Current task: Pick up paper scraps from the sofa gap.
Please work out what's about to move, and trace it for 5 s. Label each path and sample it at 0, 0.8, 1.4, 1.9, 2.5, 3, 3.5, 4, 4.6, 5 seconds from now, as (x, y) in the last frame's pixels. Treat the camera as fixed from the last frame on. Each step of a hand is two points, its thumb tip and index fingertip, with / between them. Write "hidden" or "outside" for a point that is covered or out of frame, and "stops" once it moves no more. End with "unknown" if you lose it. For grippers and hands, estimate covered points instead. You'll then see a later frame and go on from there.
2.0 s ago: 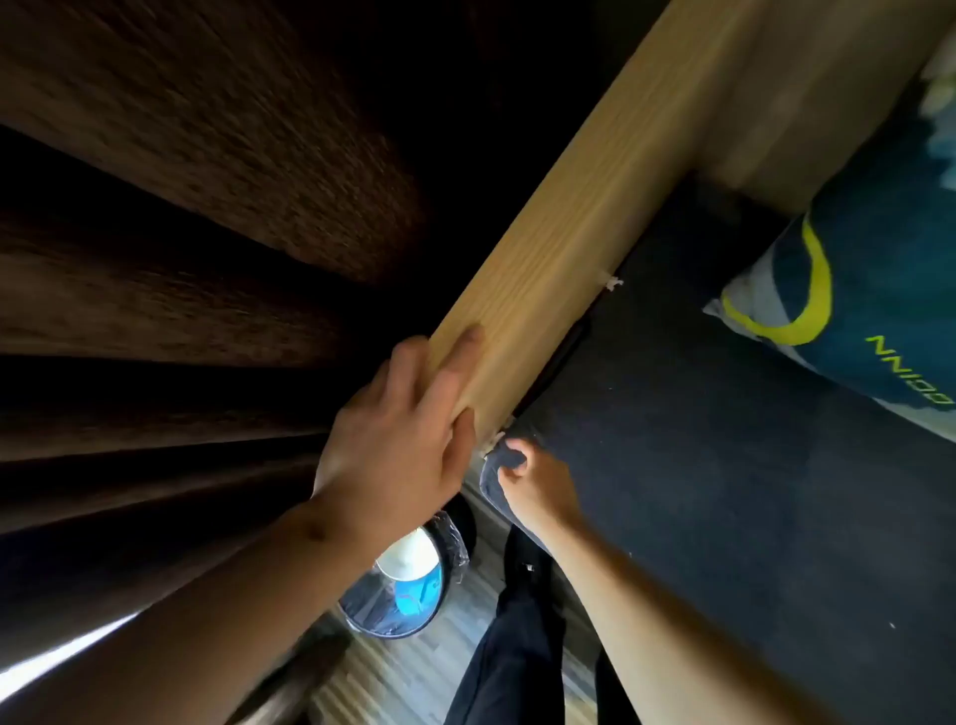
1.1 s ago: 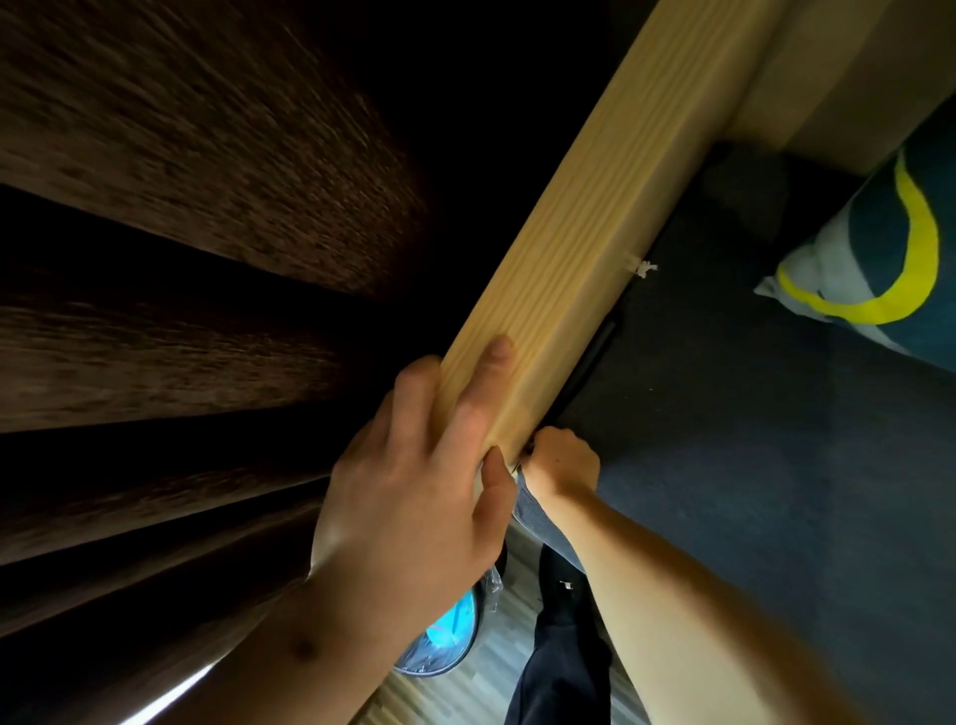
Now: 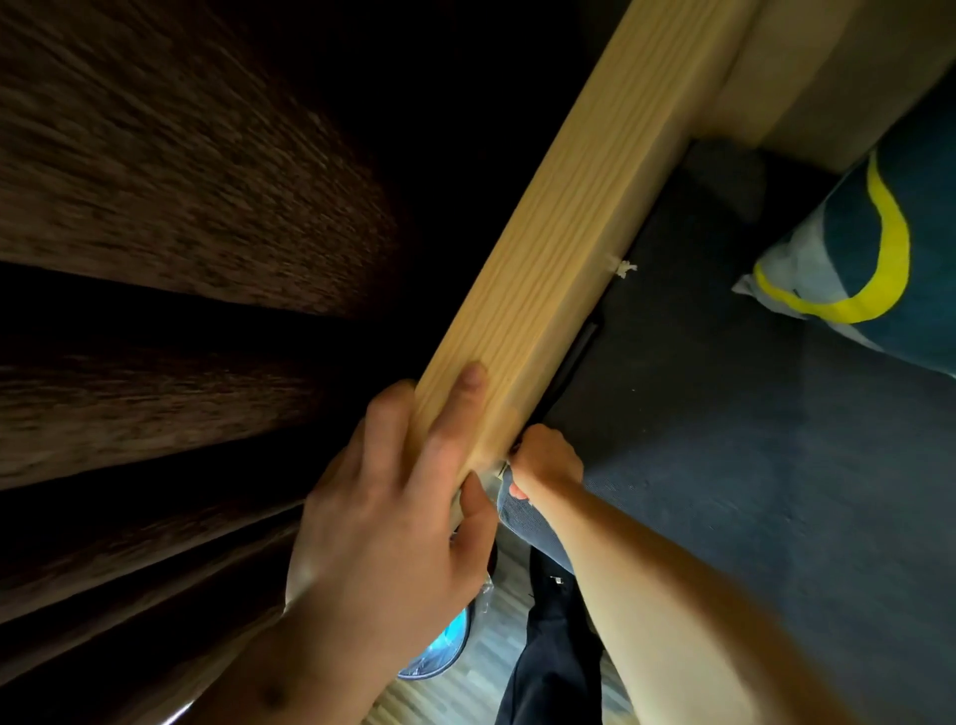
crumpled white paper scrap: (503, 469) (521, 454) (760, 493) (698, 373) (617, 378) (611, 373) (621, 364) (621, 380) (863, 402) outside
crumpled white paper scrap: (624, 269) (624, 269) (624, 269) (624, 269) (620, 269) (613, 279) (623, 269) (636, 255) outside outside
left hand: (467, 482)/(461, 363) (465, 477)/(457, 364) (704, 471)/(665, 423) (730, 352)/(769, 390) (623, 353)/(626, 334) (624, 345)/(628, 336) (639, 335)/(637, 328) (633, 348)/(638, 345) (877, 364)/(905, 376) outside
right hand: (513, 483)/(521, 469) (515, 456)/(515, 473) (753, 497)/(769, 505) (726, 413)/(725, 400) (616, 291)/(613, 261) (618, 278)/(621, 295) (619, 281)/(617, 283) (635, 257)/(628, 262) outside/(952, 391) outside

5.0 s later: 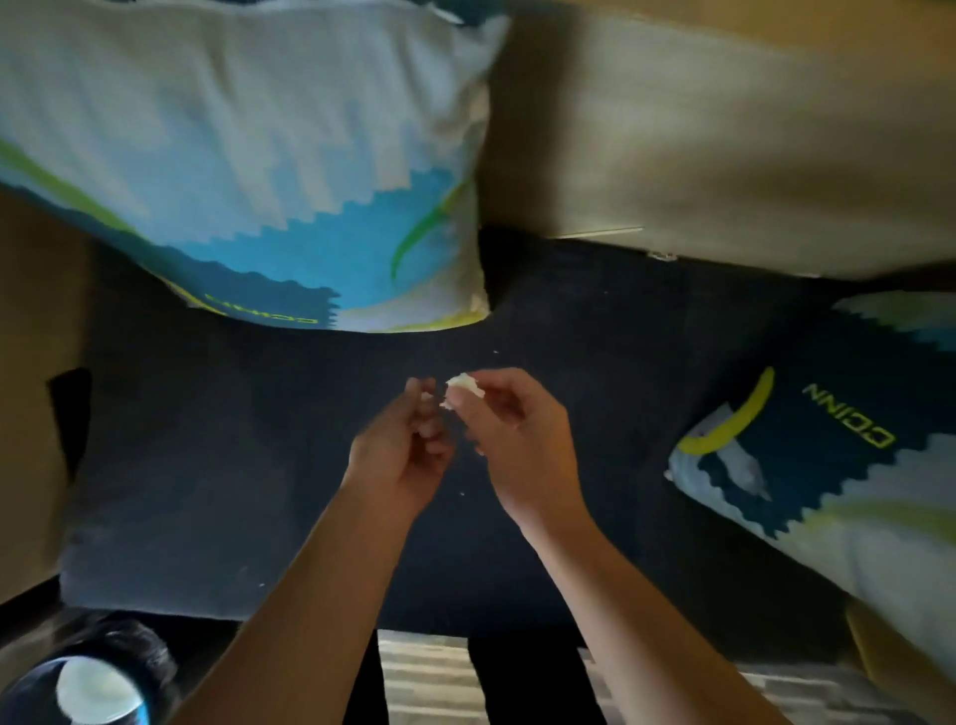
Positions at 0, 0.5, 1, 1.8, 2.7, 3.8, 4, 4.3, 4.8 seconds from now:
crumpled white paper scrap: (427, 396) (439, 376) (450, 357) (489, 344) (489, 338) (567, 299) (581, 285) (600, 284) (605, 305)
crumpled white paper scrap: (463, 387) (572, 343) hidden hidden hidden hidden hidden hidden hidden
crumpled white paper scrap: hidden (481, 222) (481, 222) hidden (562, 283) hidden hidden hidden hidden
crumpled white paper scrap: (662, 256) (662, 256) (662, 256) (662, 256) (662, 256) (662, 256) (658, 256) (669, 258) (680, 298)
left hand: (424, 382)/(437, 389) (553, 324)/(572, 334) (452, 328)/(470, 326) (494, 313)/(510, 313) (495, 318)/(511, 311) (583, 261)/(592, 273) (592, 253)/(603, 252) (612, 252)/(620, 252) (623, 282)/(626, 283)
right hand: (455, 392)/(460, 388) (560, 350)/(563, 345) (489, 247)/(488, 237) (486, 228)/(489, 220) (561, 296)/(563, 301) (669, 265)/(679, 267) (666, 257)/(664, 269) (650, 262)/(653, 274) (656, 265)/(657, 275)

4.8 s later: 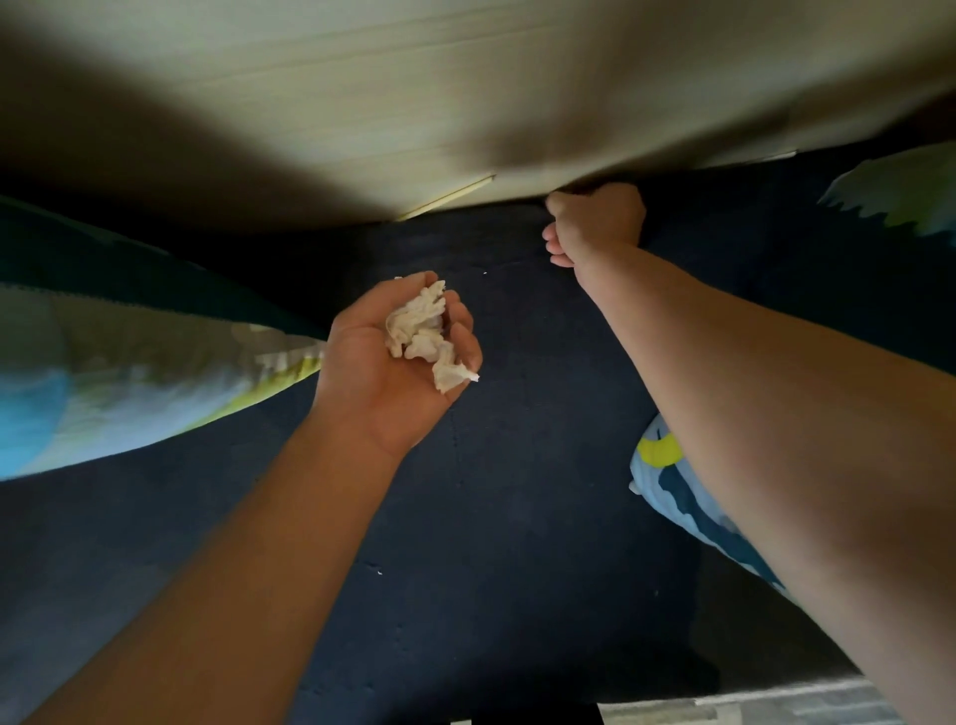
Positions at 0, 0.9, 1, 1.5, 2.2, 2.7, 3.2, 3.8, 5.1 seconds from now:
crumpled white paper scrap: (421, 329) (581, 485) (644, 566) outside (896, 673) (890, 618) (874, 606) (911, 673) hidden
crumpled white paper scrap: (566, 266) (590, 591) (646, 662) hidden hidden hidden hidden hidden hidden
crumpled white paper scrap: hidden hidden hidden hidden outside hidden hidden (947, 498) hidden
left hand: (438, 285)/(445, 285) (609, 452)/(637, 441) (677, 532)/(705, 533) outside (916, 654)/(950, 654) (920, 606)/(933, 596) (884, 582)/(933, 599) (946, 662)/(951, 655) unknown
right hand: (552, 209)/(551, 225) (571, 584)/(571, 550) (622, 646)/(625, 630) outside (945, 546)/(931, 508) (922, 474)/(879, 457) (900, 437)/(914, 451) (948, 500)/(950, 506) unknown

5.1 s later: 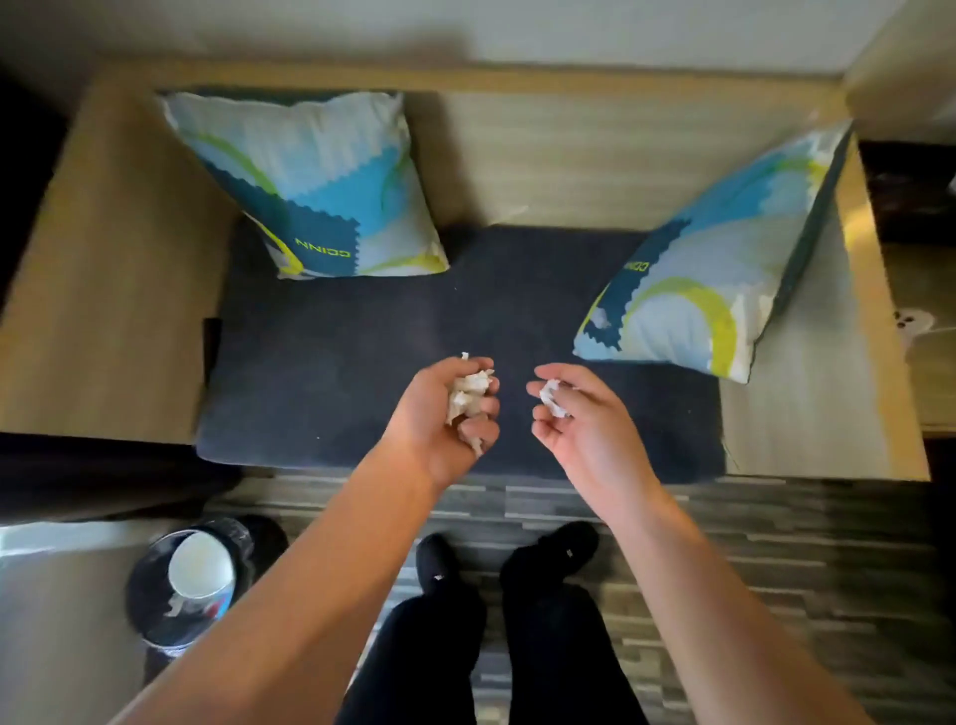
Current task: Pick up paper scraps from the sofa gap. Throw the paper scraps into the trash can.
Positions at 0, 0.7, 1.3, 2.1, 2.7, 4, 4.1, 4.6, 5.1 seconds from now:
crumpled white paper scrap: (469, 395) outside outside outside (40, 658) (189, 587) (183, 585) hidden hidden
crumpled white paper scrap: (554, 398) (18, 165) outside outside (78, 592) (188, 569) hidden hidden hidden
left hand: (485, 376)/(489, 372) outside outside outside (25, 642)/(25, 636) (173, 590)/(181, 582) (170, 591)/(179, 582) (147, 591)/(157, 581) outside
right hand: (546, 393)/(532, 378) outside outside outside (65, 598)/(66, 602) (202, 574)/(192, 577) (201, 570)/(199, 571) (166, 570)/(164, 575) outside

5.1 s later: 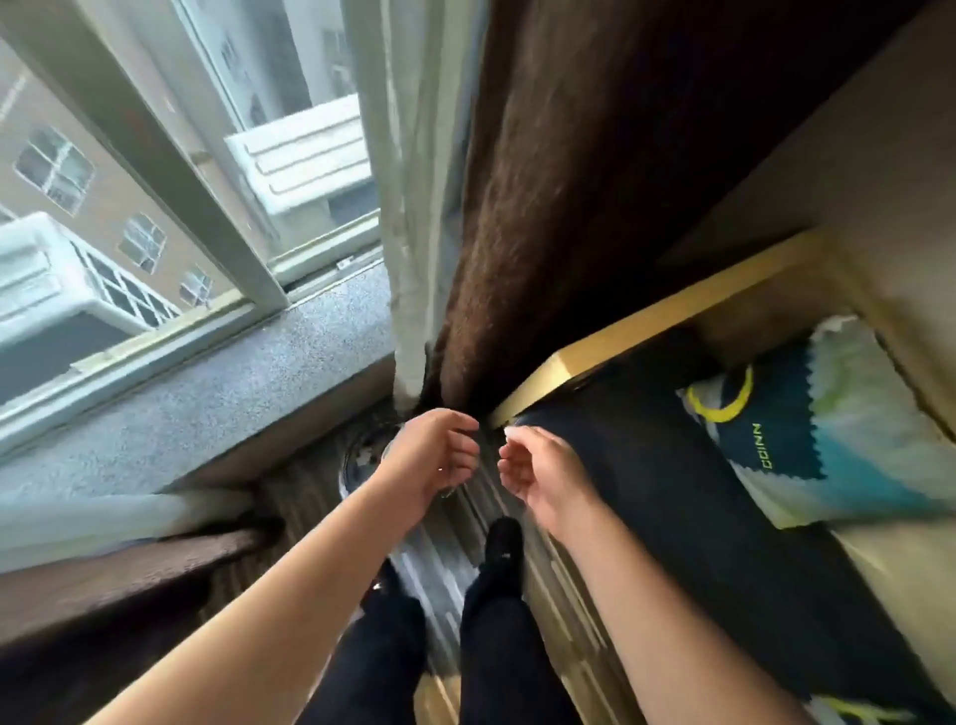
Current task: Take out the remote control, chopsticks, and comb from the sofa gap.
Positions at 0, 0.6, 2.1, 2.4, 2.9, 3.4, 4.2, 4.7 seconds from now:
black remote control: (589, 381) (589, 381) (589, 381) (589, 381) (595, 379) (593, 378) (602, 389) (660, 386)
left hand: (467, 431)/(477, 430) (696, 469)/(704, 473) (663, 337)/(688, 302) stops
right hand: (506, 435)/(510, 440) (806, 496)/(831, 505) (652, 399)/(661, 400) (626, 386)/(625, 377) (604, 373)/(611, 364) (599, 372)/(616, 364) (602, 384)/(623, 379) (674, 391)/(702, 388)

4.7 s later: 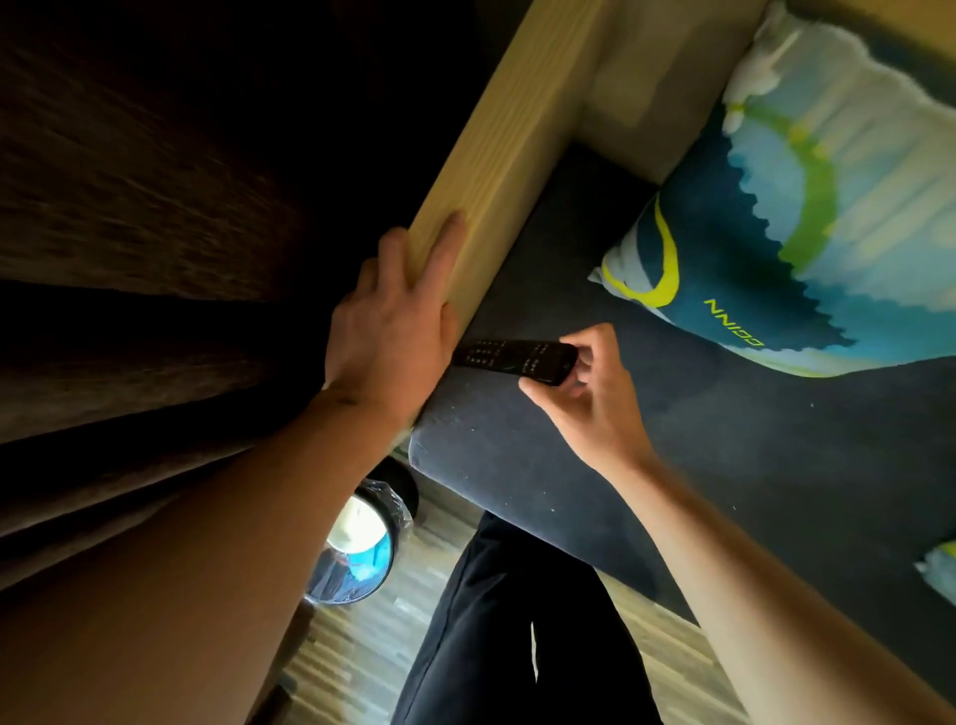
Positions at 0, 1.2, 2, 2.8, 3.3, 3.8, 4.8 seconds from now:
black remote control: (515, 359) (902, 505) outside (935, 401) (940, 395) outside outside
wooden chopstick: hidden (954, 341) (954, 341) outside outside outside outside
left hand: (444, 314)/(445, 223) (863, 533)/(853, 500) outside (934, 394)/(931, 397) (941, 388)/(935, 393) outside outside
right hand: (525, 379)/(563, 351) (868, 511)/(876, 491) outside outside outside outside outside

